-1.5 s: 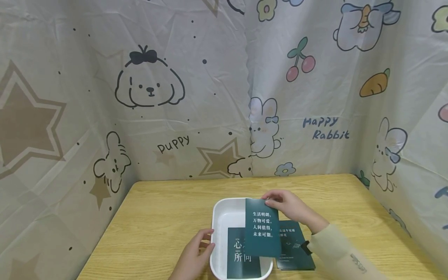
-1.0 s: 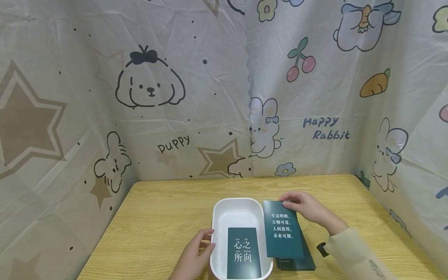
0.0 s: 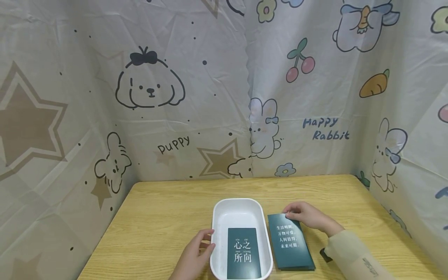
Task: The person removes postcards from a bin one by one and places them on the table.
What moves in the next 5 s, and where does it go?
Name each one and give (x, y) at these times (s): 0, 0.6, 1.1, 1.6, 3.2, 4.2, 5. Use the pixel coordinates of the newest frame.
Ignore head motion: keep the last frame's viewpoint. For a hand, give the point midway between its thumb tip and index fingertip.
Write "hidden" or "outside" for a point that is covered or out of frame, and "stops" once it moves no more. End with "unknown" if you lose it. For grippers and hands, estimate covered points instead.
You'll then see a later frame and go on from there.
right hand: (277, 211) (277, 213) (277, 215) (278, 215) (278, 217) (263, 214) (247, 219)

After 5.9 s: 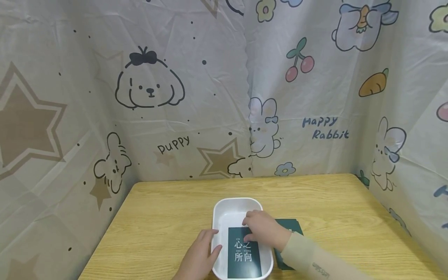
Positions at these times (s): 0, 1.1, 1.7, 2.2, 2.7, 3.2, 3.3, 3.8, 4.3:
green postcard with four large characters: (244, 252) (244, 251) (244, 249) (246, 247) (246, 247) (247, 246) (247, 244) (254, 228) (273, 223)
right hand: (238, 230) (239, 231) (237, 226) (239, 219) (241, 218) (241, 216) (241, 215) (252, 200) (269, 196)

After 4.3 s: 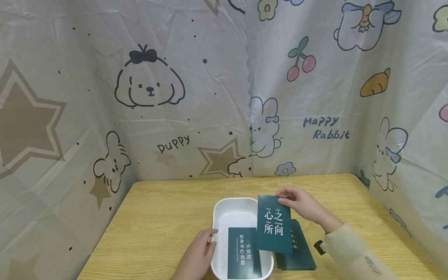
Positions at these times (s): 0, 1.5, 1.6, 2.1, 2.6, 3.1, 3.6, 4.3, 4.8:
green postcard with four large characters: (274, 223) (295, 239) (296, 240) (292, 241) (292, 242) (292, 244) (294, 247) (299, 246) (294, 244)
right hand: (270, 196) (280, 210) (279, 212) (279, 214) stops

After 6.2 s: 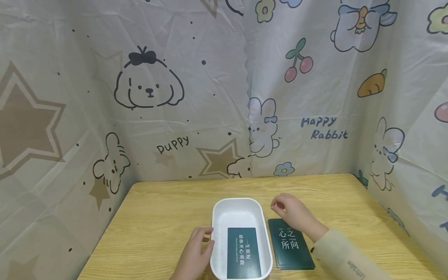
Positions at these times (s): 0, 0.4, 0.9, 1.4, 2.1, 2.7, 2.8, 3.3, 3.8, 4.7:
green postcard with sideways text: (244, 252) (244, 252) (244, 252) (244, 252) (243, 252) (243, 251) (243, 251) (243, 251) (243, 250) (251, 232)
right hand: (265, 205) (252, 208) (240, 218) (237, 227) (238, 232) (239, 233) (239, 233) (238, 231) (237, 225) (246, 204)

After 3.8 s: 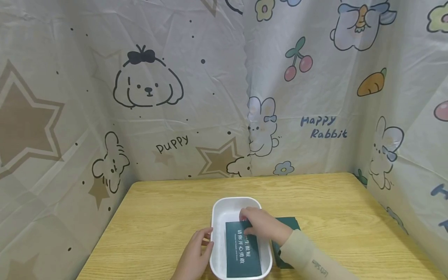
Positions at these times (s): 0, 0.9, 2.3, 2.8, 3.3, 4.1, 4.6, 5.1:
green postcard with sideways text: (243, 249) (250, 231) (285, 230) (289, 234) (289, 237) (290, 239) stops
right hand: (237, 224) (245, 203) (277, 201) (279, 206) (279, 209) (279, 212) stops

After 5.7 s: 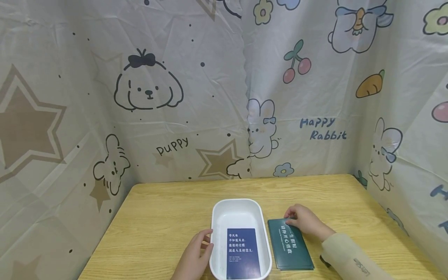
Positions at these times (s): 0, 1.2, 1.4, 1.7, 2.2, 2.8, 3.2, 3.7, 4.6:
right hand: (278, 217) (279, 218) (279, 218) (279, 218) (275, 213) (253, 212) (239, 224) (236, 233) (237, 235)

